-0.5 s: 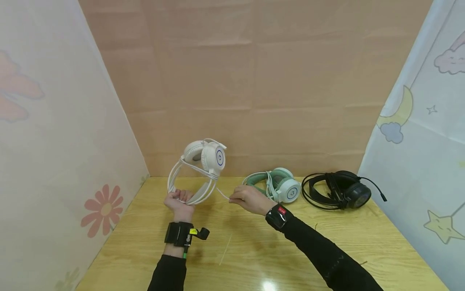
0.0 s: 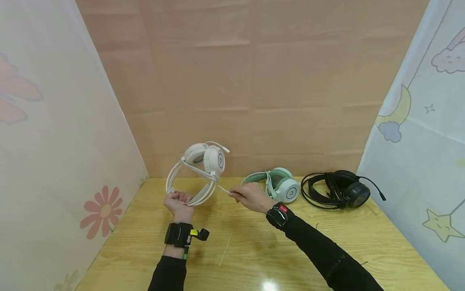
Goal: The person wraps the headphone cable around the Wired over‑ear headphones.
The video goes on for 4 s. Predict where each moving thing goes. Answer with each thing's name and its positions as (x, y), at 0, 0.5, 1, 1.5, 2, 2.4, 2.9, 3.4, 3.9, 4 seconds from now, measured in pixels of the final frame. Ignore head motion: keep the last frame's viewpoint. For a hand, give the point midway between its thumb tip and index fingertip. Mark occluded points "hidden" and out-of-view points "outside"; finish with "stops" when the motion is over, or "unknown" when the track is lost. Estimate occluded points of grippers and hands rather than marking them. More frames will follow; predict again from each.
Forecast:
white wired over-ear headphones: (198, 171) (197, 172) (194, 176) (197, 177) (202, 177) (204, 176) (208, 176) (210, 179) (216, 186) hidden
left hand: (179, 199) (178, 198) (176, 194) (178, 185) (189, 186) (191, 186) (197, 187) (202, 190) (209, 189) unknown
right hand: (233, 198) (233, 198) (236, 202) (241, 196) (238, 196) (243, 188) (240, 181) (240, 178) (240, 170) unknown

